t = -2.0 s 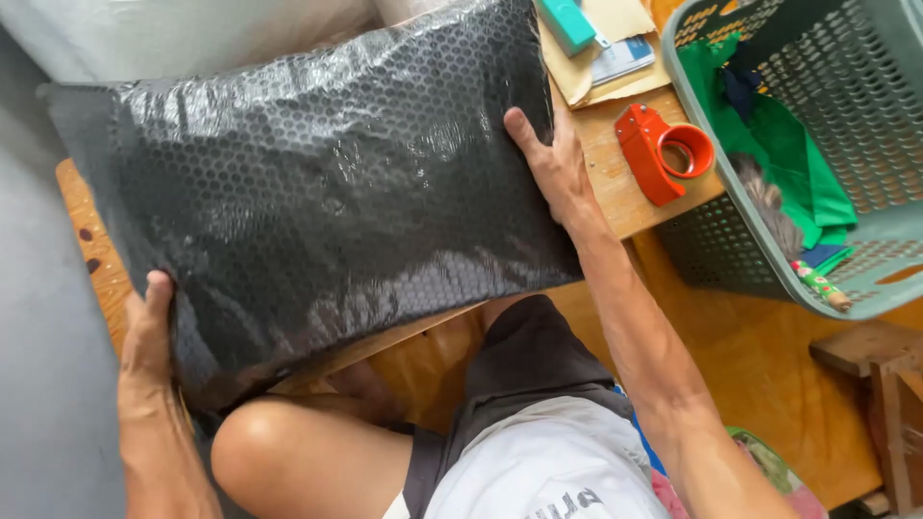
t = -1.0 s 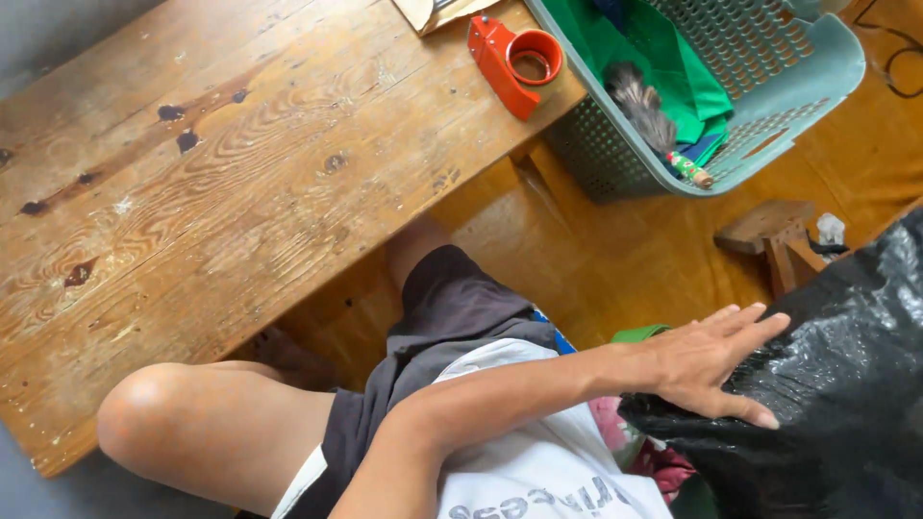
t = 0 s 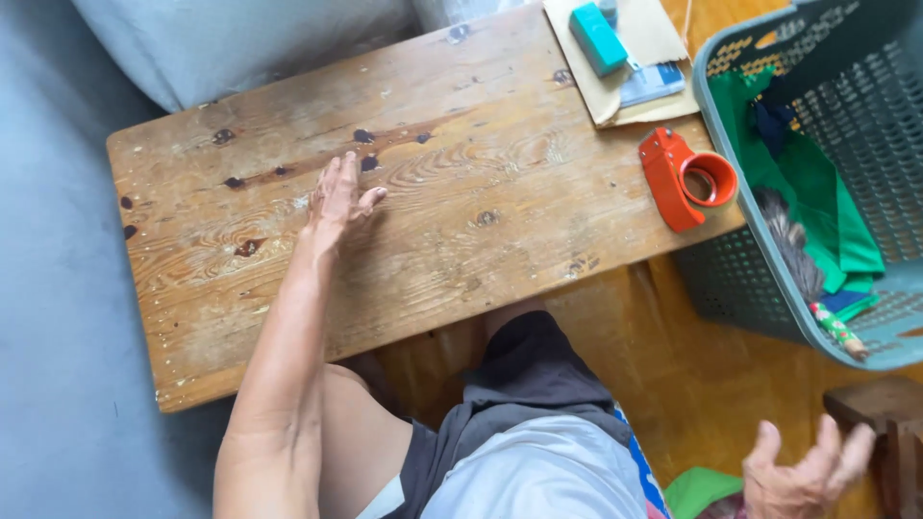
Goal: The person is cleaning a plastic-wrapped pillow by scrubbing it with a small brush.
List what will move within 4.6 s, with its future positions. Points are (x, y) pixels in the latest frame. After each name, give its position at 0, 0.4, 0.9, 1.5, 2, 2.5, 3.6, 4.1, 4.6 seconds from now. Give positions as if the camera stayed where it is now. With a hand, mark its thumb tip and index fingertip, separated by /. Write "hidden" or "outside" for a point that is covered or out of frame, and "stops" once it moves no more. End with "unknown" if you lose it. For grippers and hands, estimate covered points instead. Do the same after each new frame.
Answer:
white pillow in clear plastic: hidden hidden hidden outside (330, 172) (355, 196) (345, 199) (354, 180) (351, 179)
teal rectangular scrub brush: (597, 39) (597, 39) (597, 39) (597, 39) (597, 39) (597, 39) (597, 39) (597, 39) (607, 8)
left hand: (383, 193)/(349, 151) (353, 192)/(337, 162) (358, 181)/(335, 146) (331, 149)/(302, 114) (67, 227)/(138, 170) (203, 323)/(197, 294) (424, 171)/(360, 85) (439, 187)/(388, 98) (441, 190)/(387, 97)
right hand: (773, 421)/(829, 421) (459, 208)/(455, 180) unknown

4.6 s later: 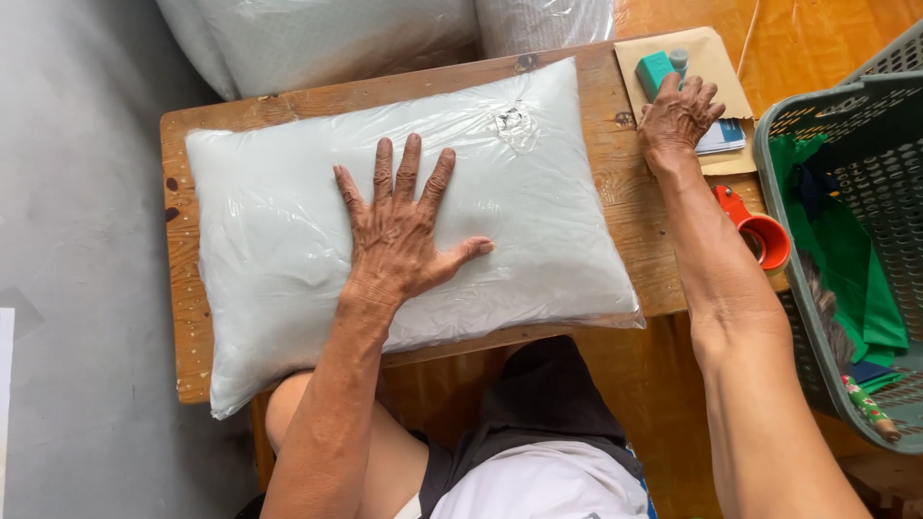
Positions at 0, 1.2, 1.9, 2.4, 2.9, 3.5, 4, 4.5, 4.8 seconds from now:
teal rectangular scrub brush: (658, 78) (566, 173) (592, 183) (462, 175) (572, 145) (479, 214) (584, 173) (590, 189) (416, 261)
left hand: (491, 245)/(452, 149) (489, 265)/(400, 152) (306, 238)/(191, 217) (362, 252)/(211, 182) (396, 266)/(314, 179) (401, 285)/(316, 184) (406, 295)/(314, 182) stops
right hand: (652, 107)/(671, 90) (561, 199)/(572, 158) (595, 199)/(598, 179) (470, 217)/(472, 167) (570, 176)/(580, 148) (482, 247)/(487, 197) (581, 198)/(588, 162) (575, 220)/(601, 172) (433, 295)/(409, 255)

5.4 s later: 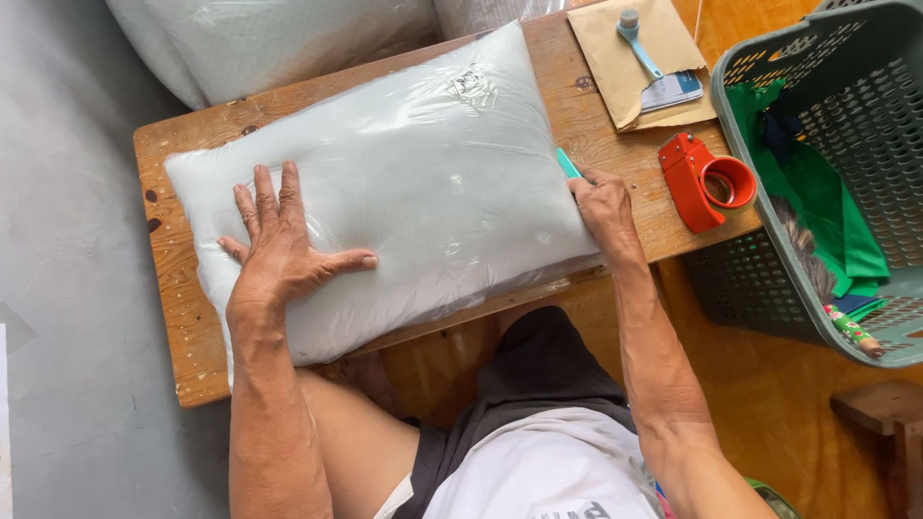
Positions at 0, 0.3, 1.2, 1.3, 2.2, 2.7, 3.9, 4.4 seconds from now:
teal rectangular scrub brush: (570, 169) (600, 152) (568, 164) (571, 168) (581, 169) (582, 162) (607, 145) (462, 203)
left hand: (386, 261)/(287, 161) (381, 263)/(285, 163) (385, 287)/(286, 163) (367, 290)/(285, 179) (321, 387)/(332, 379) (339, 401)/(351, 396) (387, 260)/(332, 156) (402, 267)/(345, 145)
right hand: (569, 181)/(564, 160) (586, 180)/(608, 132) (567, 185)/(577, 147) (569, 186)/(582, 152) (575, 183)/(593, 152) (574, 181)/(594, 148) (603, 154)/(622, 129) (471, 226)/(452, 194)

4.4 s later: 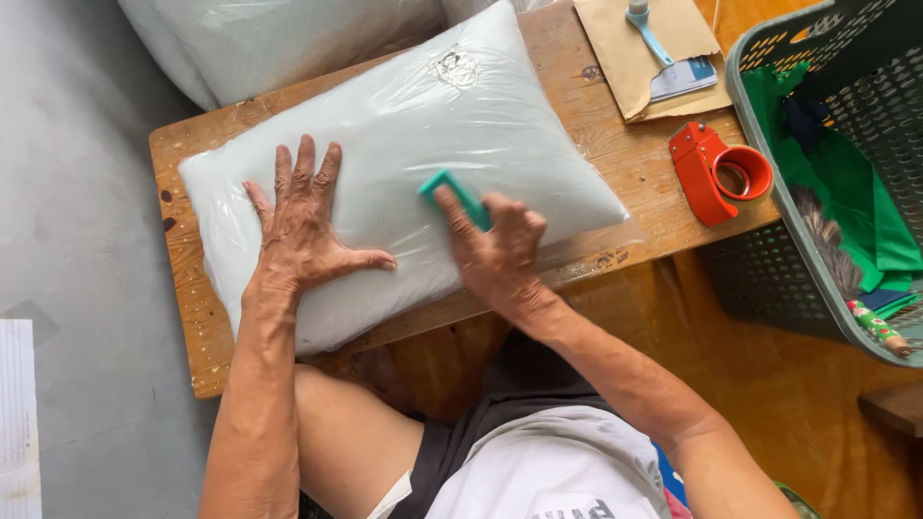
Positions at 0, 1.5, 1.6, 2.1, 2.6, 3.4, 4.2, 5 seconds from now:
white pillow in clear plastic: (397, 180) (397, 186) (394, 186) (389, 187) (382, 188) (388, 191) (386, 192) (379, 192)
teal rectangular scrub brush: (454, 199) (438, 241) (521, 202) (406, 249) (577, 174) (538, 227) (589, 223) (595, 198)
left hand: (395, 264)/(336, 143) (394, 287)/(339, 157) stops
right hand: (465, 222)/(442, 190) (448, 269)/(428, 229) (518, 225)/(518, 175) (417, 272)/(387, 238) (576, 190)/(577, 159) (527, 246)/(558, 209) (566, 236)/(619, 203) (584, 215)/(608, 171)

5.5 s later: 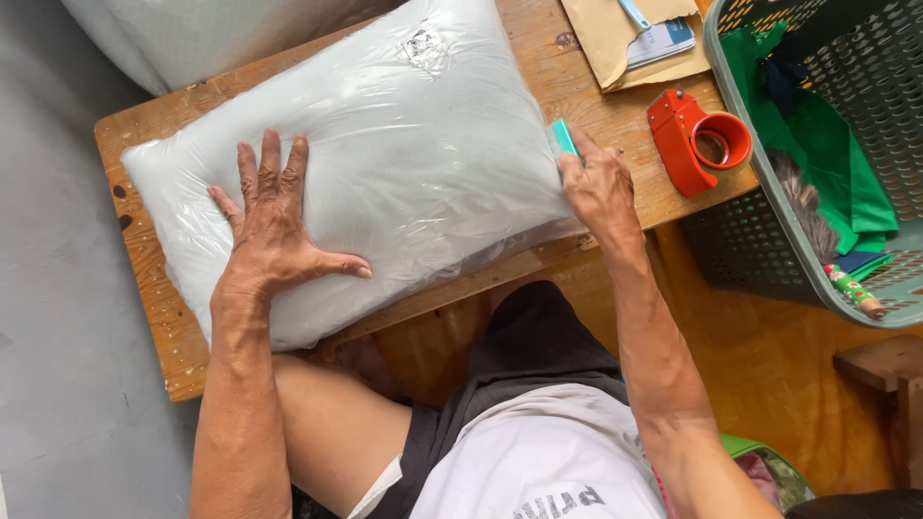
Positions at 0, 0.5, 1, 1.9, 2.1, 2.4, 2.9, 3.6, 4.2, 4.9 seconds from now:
teal rectangular scrub brush: (564, 143) (563, 216) (564, 231) (589, 295) (538, 263) (487, 252) (396, 216) (571, 170) (456, 231) (436, 271)
left hand: (371, 275)/(300, 138) (371, 276)/(297, 139) (371, 272)/(297, 137) (370, 277)/(280, 135) stops
right hand: (572, 159)/(570, 123) (546, 237)/(547, 192) (535, 215)/(526, 204) (580, 279)/(574, 264) (563, 246)/(524, 237) (507, 233)/(486, 206) (402, 242)/(366, 206) (571, 170)/(573, 141) (452, 247)/(440, 214) (436, 287)/(433, 278)

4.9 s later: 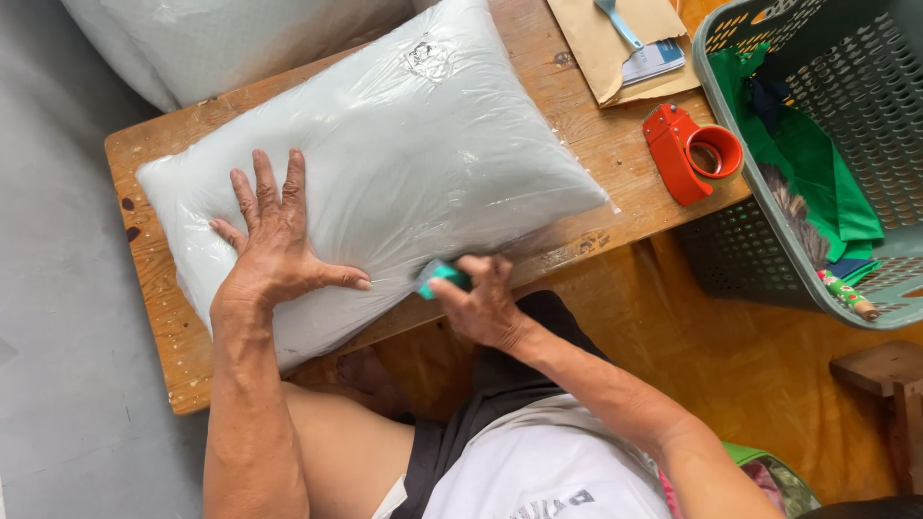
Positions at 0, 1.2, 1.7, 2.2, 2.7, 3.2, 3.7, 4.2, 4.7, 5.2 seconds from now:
white pillow in clear plastic: (363, 180) (366, 186) (375, 203) (385, 189) (374, 187) (378, 193) (365, 198) (366, 197) (371, 197) (356, 210)
teal rectangular scrub brush: (443, 278) (577, 173) (598, 202) (357, 212) (543, 130) (328, 186) (502, 73) (548, 64) (307, 126) (508, 58)
left hand: (375, 289)/(296, 151) (351, 270)/(260, 154) (305, 267)/(179, 218) (367, 269)/(291, 146) (372, 279)/(298, 149) (348, 225)/(247, 145) (359, 227)/(250, 147) (361, 235)/(251, 149) (365, 239)/(258, 160) (362, 234)/(251, 158)
right hand: (443, 295)/(440, 285) (575, 184)/(592, 148) (595, 207)/(615, 170) (358, 233)/(346, 194) (543, 135)/(544, 119) (363, 199)/(324, 169) (501, 87)/(506, 54) (545, 76)/(557, 57) (348, 149)/(310, 123) (511, 74)/(526, 53)

